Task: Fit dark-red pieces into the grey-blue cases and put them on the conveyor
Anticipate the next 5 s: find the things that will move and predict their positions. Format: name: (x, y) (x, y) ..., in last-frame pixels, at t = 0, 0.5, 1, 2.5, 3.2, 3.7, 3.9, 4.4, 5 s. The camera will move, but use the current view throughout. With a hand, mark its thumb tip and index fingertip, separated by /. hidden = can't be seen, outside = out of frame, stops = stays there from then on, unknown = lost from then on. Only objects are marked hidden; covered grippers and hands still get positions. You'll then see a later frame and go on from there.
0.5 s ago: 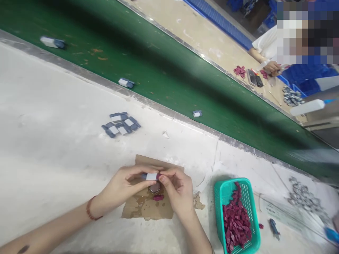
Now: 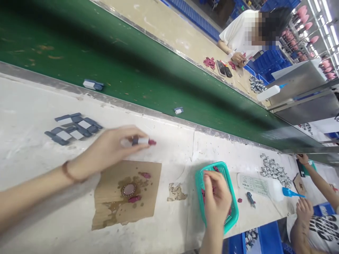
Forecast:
grey-blue case: (139, 141) (217, 125) stops
grey-blue case: (179, 111) (179, 111) (186, 120) (115, 178) (129, 145) (158, 117) (170, 105) stops
grey-blue case: (93, 85) (93, 85) (93, 85) (93, 85) (93, 85) (93, 85) (191, 119) (164, 129) (107, 170)
dark-red piece: (152, 143) (190, 130) (213, 122) stops
dark-red piece: hidden hidden hidden (103, 175) (134, 144) (166, 115) (176, 106) stops
dark-red piece: hidden hidden hidden hidden hidden hidden hidden (182, 186) (110, 190)
left hand: (151, 143)/(150, 142) (182, 112)/(182, 108) (186, 125)/(188, 117) (119, 179)/(129, 178) (138, 146)/(144, 142) (178, 109)/(178, 103) (187, 122)/(191, 119) (170, 135)/(168, 135) (117, 172)/(119, 167)
right hand: (204, 176)/(198, 174) (216, 178)/(211, 176) (215, 181)/(209, 181) (131, 169)/(130, 174) (182, 175)/(175, 172) (213, 187)/(208, 182) (213, 184)/(210, 182) (186, 182)/(183, 180) (130, 189)/(123, 196)

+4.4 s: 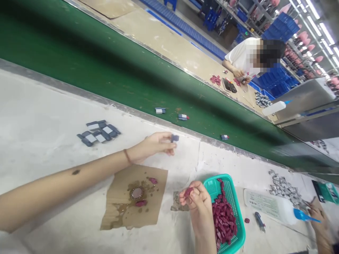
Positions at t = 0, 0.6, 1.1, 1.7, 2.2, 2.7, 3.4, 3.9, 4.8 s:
grey-blue case: (174, 138) (129, 172) (128, 177) (121, 182) (166, 131) (191, 121) stops
grey-blue case: (160, 111) (160, 111) (160, 111) (160, 111) (160, 111) (160, 111) (200, 135) (124, 165) (114, 176)
dark-red piece: (188, 192) (121, 188) (132, 180) (120, 178) (174, 133) (196, 122) stops
dark-red piece: hidden hidden hidden hidden hidden hidden (185, 198) (168, 191) (130, 176)
left hand: (178, 144)/(177, 144) (130, 174)/(131, 170) (130, 181)/(133, 176) (131, 187)/(133, 183) (169, 133)/(169, 129) (201, 130)/(204, 124) (200, 140)/(201, 134) (135, 170)/(137, 162) (131, 180)/(136, 177)
right hand: (191, 190)/(188, 189) (138, 192)/(131, 199) (149, 183)/(149, 186) (140, 184)/(138, 187) (204, 189)/(200, 185) (220, 206)/(213, 202) (188, 194)/(187, 200) (136, 190)/(134, 201) (137, 169)/(140, 180)

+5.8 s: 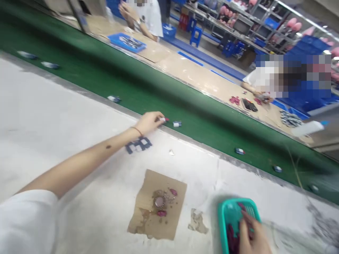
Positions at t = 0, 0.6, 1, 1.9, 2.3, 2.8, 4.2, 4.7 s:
grey-blue case: (162, 120) (225, 153) stops
grey-blue case: (177, 124) (183, 129) (188, 134) (155, 184) (149, 181) (145, 182) (197, 136) (204, 141)
grey-blue case: (114, 99) (114, 99) (114, 99) (114, 99) (114, 99) (114, 99) hidden (183, 134)
dark-red piece: (167, 120) (231, 152) stops
dark-red piece: hidden hidden hidden (178, 200) (168, 196) (156, 192) (202, 139) (207, 141)
left hand: (163, 121)/(164, 120) (191, 132)/(190, 132) (188, 137)/(188, 133) (159, 189)/(158, 183) (155, 187)/(158, 177) (153, 186)/(153, 182) (196, 134)/(197, 131) (186, 137)/(186, 134)
right hand: (239, 219)/(236, 214) (231, 234)/(226, 232) (233, 231)/(231, 233) (181, 200)/(180, 201) (156, 201)/(152, 209) (165, 190)/(164, 201) (244, 228)/(240, 223) (229, 233)/(225, 232)

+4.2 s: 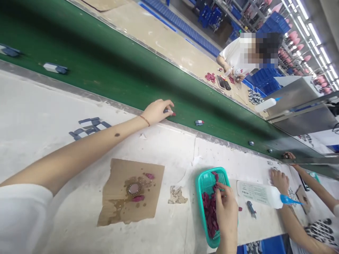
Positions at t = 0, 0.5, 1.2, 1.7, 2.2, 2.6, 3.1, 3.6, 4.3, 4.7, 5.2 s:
grey-blue case: (168, 111) (224, 135) stops
grey-blue case: hidden (161, 115) (130, 156) (96, 165) (101, 164) (103, 164) (112, 173) (115, 176) (117, 94) (129, 95) (129, 95)
grey-blue case: (8, 51) (8, 51) (8, 51) (8, 51) (8, 51) (8, 51) (8, 51) (8, 51) (8, 51) (8, 51) (159, 109)
dark-red piece: hidden hidden (199, 189) (137, 183) (131, 183) (138, 180) (136, 179) (132, 178) (127, 97) (132, 99) (138, 101)
left hand: (172, 112)/(173, 109) (160, 117)/(161, 114) (139, 163)/(141, 165) (126, 171)/(128, 168) (126, 172)/(128, 164) (124, 171)/(127, 168) (127, 183)/(124, 176) (130, 184)/(123, 180) (128, 94)/(121, 91) (147, 109)/(150, 100) (163, 113)/(164, 111)
right hand: (217, 189)/(214, 186) (205, 194)/(202, 195) (199, 187)/(197, 183) (137, 182)/(139, 187) (134, 185)/(129, 193) (143, 178)/(144, 182) (142, 174)/(145, 181) (134, 175)/(138, 184) (211, 181)/(208, 178) (205, 193)/(200, 189) (210, 186)/(208, 183)

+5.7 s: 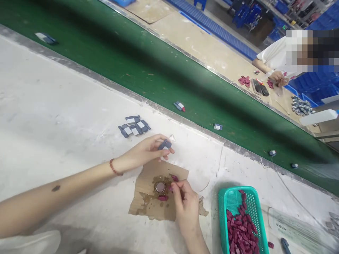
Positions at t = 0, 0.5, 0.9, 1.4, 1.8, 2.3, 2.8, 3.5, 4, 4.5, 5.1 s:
grey-blue case: (165, 145) (150, 162) (154, 177) (158, 180) (159, 182) (161, 183) (161, 185) (163, 188) (191, 185) (189, 115) (203, 122)
grey-blue case: (46, 38) (46, 38) (46, 38) (46, 38) (46, 38) (46, 38) (46, 38) (46, 38) (46, 38) (46, 38) (165, 100)
dark-red piece: (172, 188) (158, 184) (173, 185) (169, 186) (170, 186) (169, 188) (170, 187) (170, 190) (196, 192) (192, 118) (207, 126)
left hand: (173, 152)/(170, 147) (158, 166)/(158, 158) (160, 176)/(158, 174) (161, 186)/(156, 178) (163, 189)/(157, 182) (165, 184)/(160, 180) (161, 188)/(159, 185) (163, 190)/(161, 188) (192, 187)/(192, 185) (182, 106)/(180, 105) (161, 102)/(165, 99)
right hand: (173, 183)/(171, 191) (164, 184)/(158, 192) (180, 178)/(182, 187) (176, 174)/(181, 186) (175, 174)/(180, 185) (173, 184)/(174, 193) (174, 173)/(179, 184) (171, 188)/(171, 191) (202, 201)/(198, 195) (232, 218)/(226, 217) (228, 202)/(223, 195)

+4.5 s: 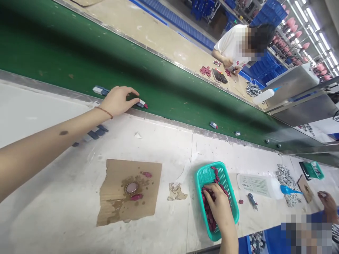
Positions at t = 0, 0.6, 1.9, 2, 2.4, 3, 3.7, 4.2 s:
grey-blue case: (140, 103) (160, 109) stops
grey-blue case: (101, 91) (114, 93) (97, 162) (100, 161) (106, 163) (113, 178) (119, 185) (92, 109)
dark-red piece: (146, 106) (164, 112) stops
dark-red piece: hidden (193, 176) hidden hidden (129, 176) (119, 173) (124, 183) (104, 107)
left hand: (140, 97)/(138, 97) (113, 96)/(120, 92) (111, 159)/(120, 158) (116, 163)/(119, 156) (117, 168)/(117, 163) (116, 181)/(138, 173) (123, 188)/(140, 185) (96, 113)/(97, 102)
right hand: (205, 189)/(201, 190) (196, 175)/(194, 172) (124, 179)/(129, 192) (124, 178)/(128, 192) (135, 173)/(137, 185) (136, 170)/(135, 178) (126, 180)/(126, 191) (213, 181)/(210, 178)

